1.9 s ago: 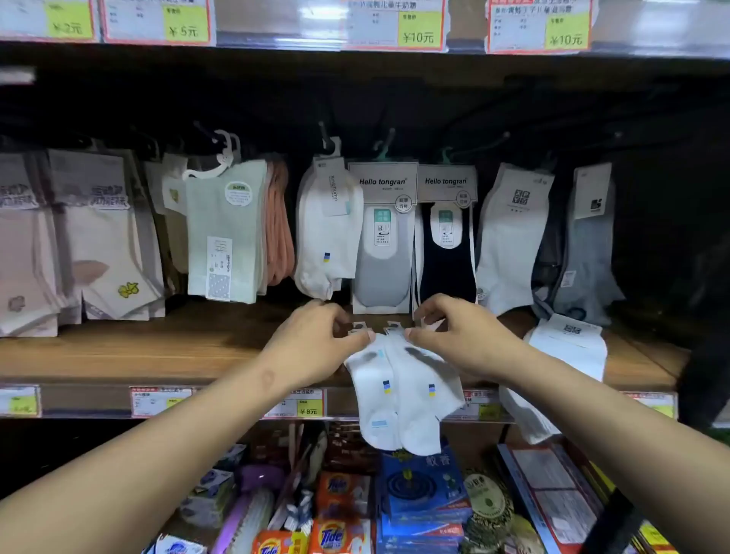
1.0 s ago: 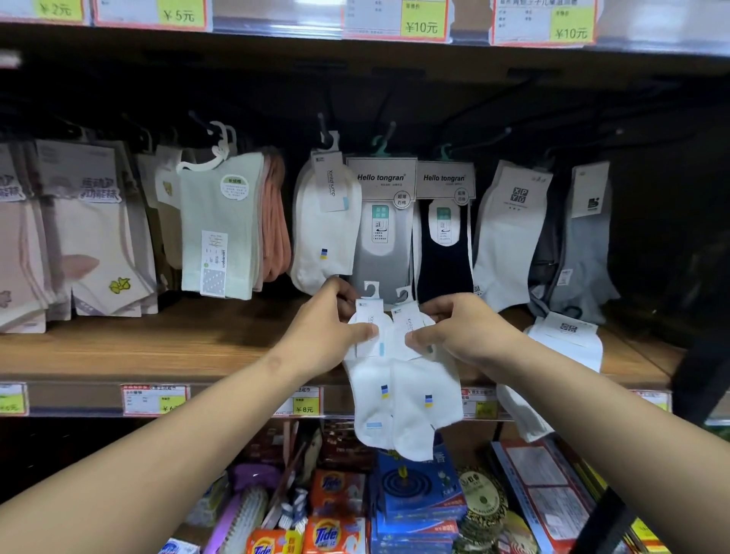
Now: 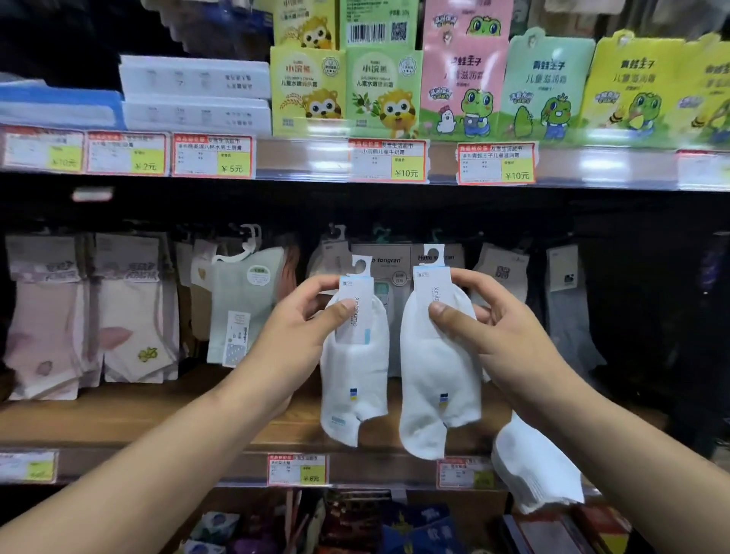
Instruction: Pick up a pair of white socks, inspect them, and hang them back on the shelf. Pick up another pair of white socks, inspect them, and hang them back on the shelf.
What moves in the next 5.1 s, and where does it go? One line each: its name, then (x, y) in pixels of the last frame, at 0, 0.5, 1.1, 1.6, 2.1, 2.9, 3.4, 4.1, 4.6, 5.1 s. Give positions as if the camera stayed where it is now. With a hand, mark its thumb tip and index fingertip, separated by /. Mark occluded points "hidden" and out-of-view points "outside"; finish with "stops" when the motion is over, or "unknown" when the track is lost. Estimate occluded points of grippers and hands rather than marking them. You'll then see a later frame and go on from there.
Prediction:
white ankle socks with blue-yellow mark: (354, 360) (352, 328) (342, 308) (342, 308) (341, 305) hidden hidden hidden hidden hidden
white ankle socks with blue-yellow mark: (437, 363) (423, 368) (413, 379) (412, 389) (396, 390) (347, 311) (330, 311) stops
left hand: (352, 301)/(356, 284) (346, 275)/(346, 263) (329, 252)/(326, 246) (326, 261)/(317, 247) (339, 285)/(329, 245) (296, 301)/(307, 293) (289, 303)/(300, 298) (324, 323)/(339, 334) (440, 347)/(451, 353) (514, 371)/(516, 374)
right hand: (436, 305)/(435, 277) (422, 318)/(414, 288) (411, 330)/(405, 303) (410, 341)/(401, 315) (396, 341)/(389, 318) (349, 266)/(351, 246) (333, 273)/(345, 262) (367, 316)/(376, 308) (468, 351)/(473, 342) (547, 373)/(555, 363)

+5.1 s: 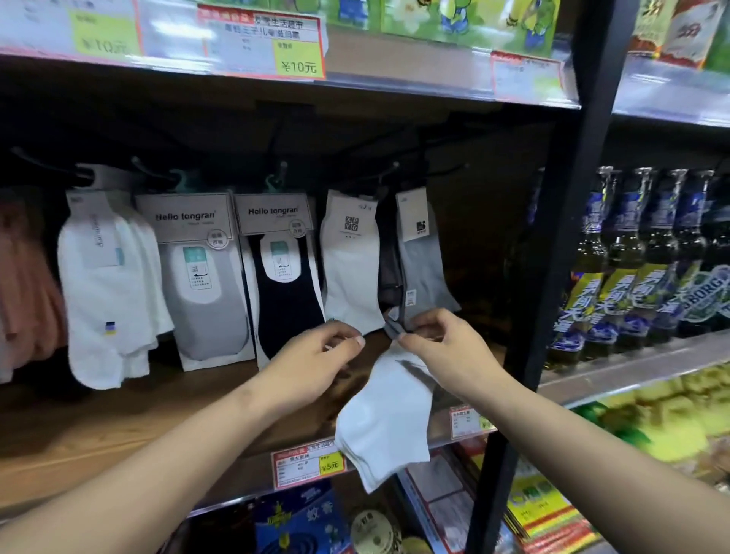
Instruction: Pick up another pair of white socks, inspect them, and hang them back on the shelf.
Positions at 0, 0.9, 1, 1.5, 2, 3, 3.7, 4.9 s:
white socks with square-logo card: (388, 414) (395, 402) (395, 399) (391, 381) (427, 328) (396, 277) (382, 267) (351, 190)
white socks with square-logo card: hidden (358, 430) (365, 401) (349, 355) (316, 347) (324, 356) (317, 351) (334, 349)
left hand: (362, 335)/(367, 338) (387, 332)/(393, 326) (382, 333)/(389, 325) (353, 305)/(354, 295) (312, 241)/(322, 237) (328, 243)/(346, 244) (322, 240)/(339, 241) (338, 251)/(350, 252)
right hand: (399, 331)/(410, 319) (411, 355)/(433, 332) (413, 352)/(428, 329) (407, 317)/(412, 294) (427, 264)/(427, 244) (382, 230)/(392, 220) (366, 224)/(374, 209) (376, 287)/(373, 288)

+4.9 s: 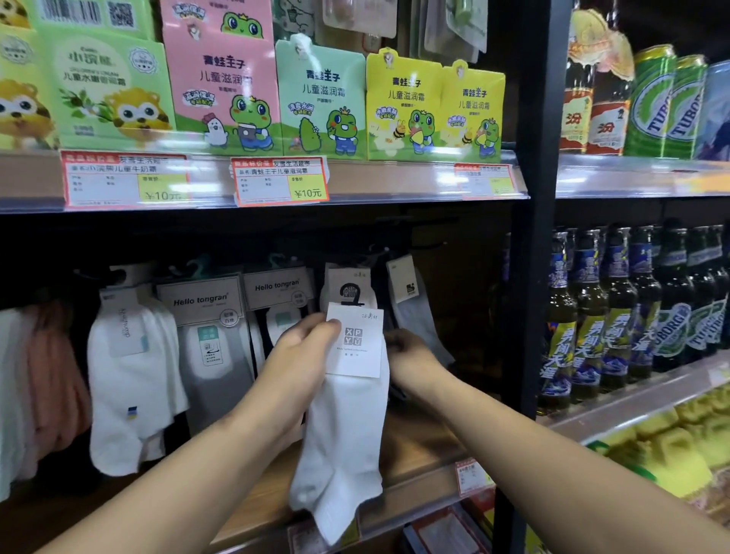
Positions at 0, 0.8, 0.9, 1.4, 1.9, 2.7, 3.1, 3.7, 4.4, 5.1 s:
white socks with square-logo card: (344, 417) (365, 344) (363, 344) (355, 353) (359, 349) (355, 355) (361, 363) (350, 363) (330, 367) (339, 367)
left hand: (342, 324)/(353, 326) (362, 275)/(365, 274) (358, 276)/(359, 277) (341, 294)/(346, 291) (358, 270)/(360, 269) (346, 286)/(351, 286) (356, 279)/(355, 285) (337, 300)/(334, 288) (316, 314)/(316, 299) (325, 314)/(326, 296)
right hand: (375, 349)/(372, 350) (467, 390)/(460, 399) (467, 393)/(459, 403) (448, 411)/(443, 423) (449, 424)/(443, 436) (451, 442)/(449, 457) (456, 445)/(453, 458) (416, 338)/(410, 347) (354, 271)/(358, 273) (376, 276)/(376, 261)

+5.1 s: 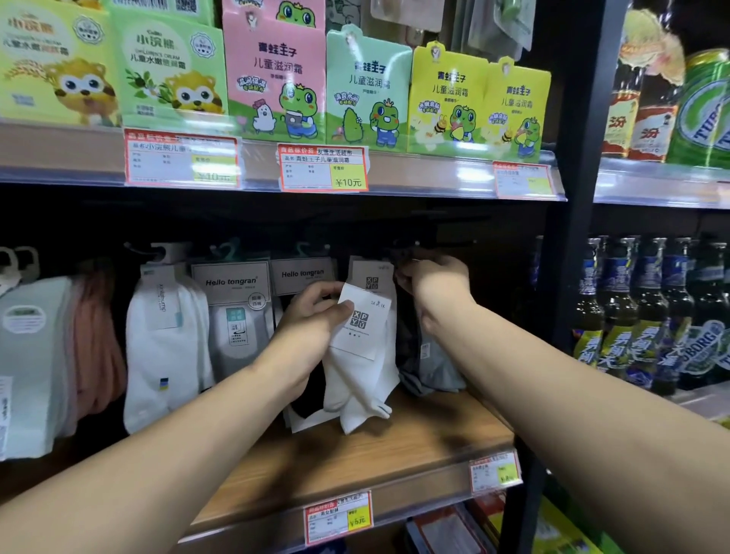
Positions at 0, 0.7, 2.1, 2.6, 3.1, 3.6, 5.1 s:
white socks with square-logo card: (360, 356) (364, 395) (366, 415) (364, 421) (367, 419) (367, 417) (391, 333)
left hand: (350, 304)/(352, 287) (366, 360)/(375, 342) (367, 381)/(378, 363) (372, 389)/(380, 372) (371, 382)/(380, 365) (370, 380)/(378, 361) (313, 311)/(325, 318)
right hand: (402, 270)/(404, 256) (418, 354)/(418, 345) (409, 387)/(412, 390) (400, 385)/(401, 386) (403, 379)/(405, 384) (405, 378)/(403, 379) (390, 269)/(406, 265)

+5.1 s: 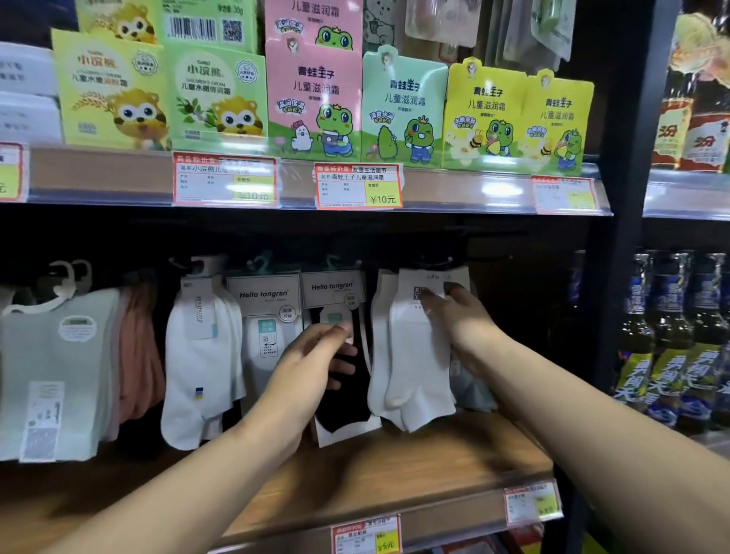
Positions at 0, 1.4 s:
left hand: (342, 325)/(354, 333) (321, 340)/(332, 349)
right hand: (419, 283)/(435, 280) (415, 306)/(419, 295)

